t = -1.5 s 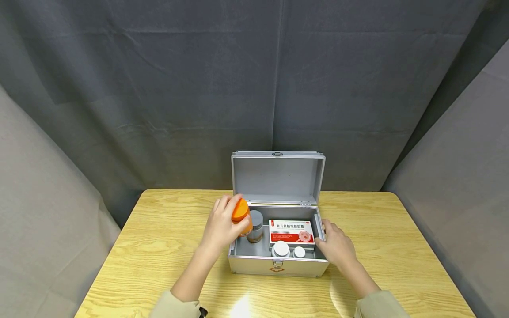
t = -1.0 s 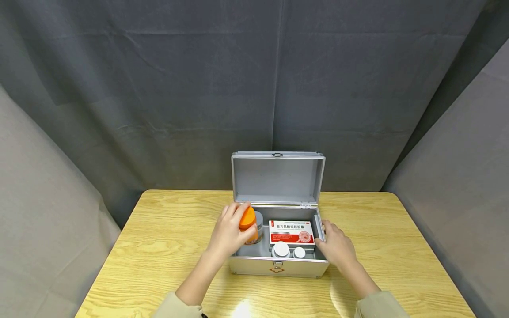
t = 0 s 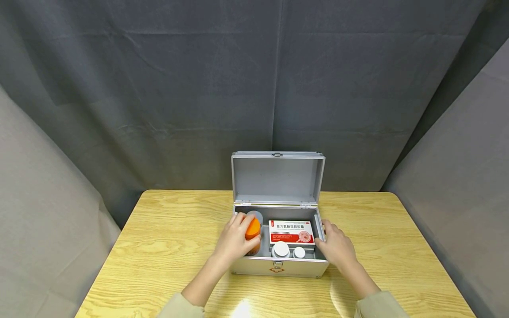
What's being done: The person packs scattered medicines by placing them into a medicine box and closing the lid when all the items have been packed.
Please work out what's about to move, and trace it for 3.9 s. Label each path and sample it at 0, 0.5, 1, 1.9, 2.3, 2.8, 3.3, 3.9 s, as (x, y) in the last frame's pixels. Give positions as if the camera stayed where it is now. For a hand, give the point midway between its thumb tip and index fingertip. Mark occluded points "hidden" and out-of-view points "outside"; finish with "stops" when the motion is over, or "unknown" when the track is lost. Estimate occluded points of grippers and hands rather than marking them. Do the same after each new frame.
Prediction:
left hand: (265, 224) (265, 229) (266, 233) (267, 240) (267, 240) (266, 240) (267, 230) (236, 176)

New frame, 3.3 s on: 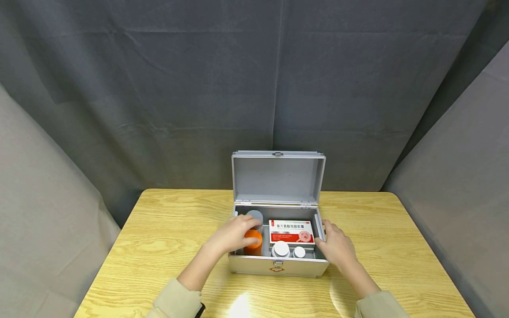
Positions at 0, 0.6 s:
left hand: (267, 230) (236, 176)

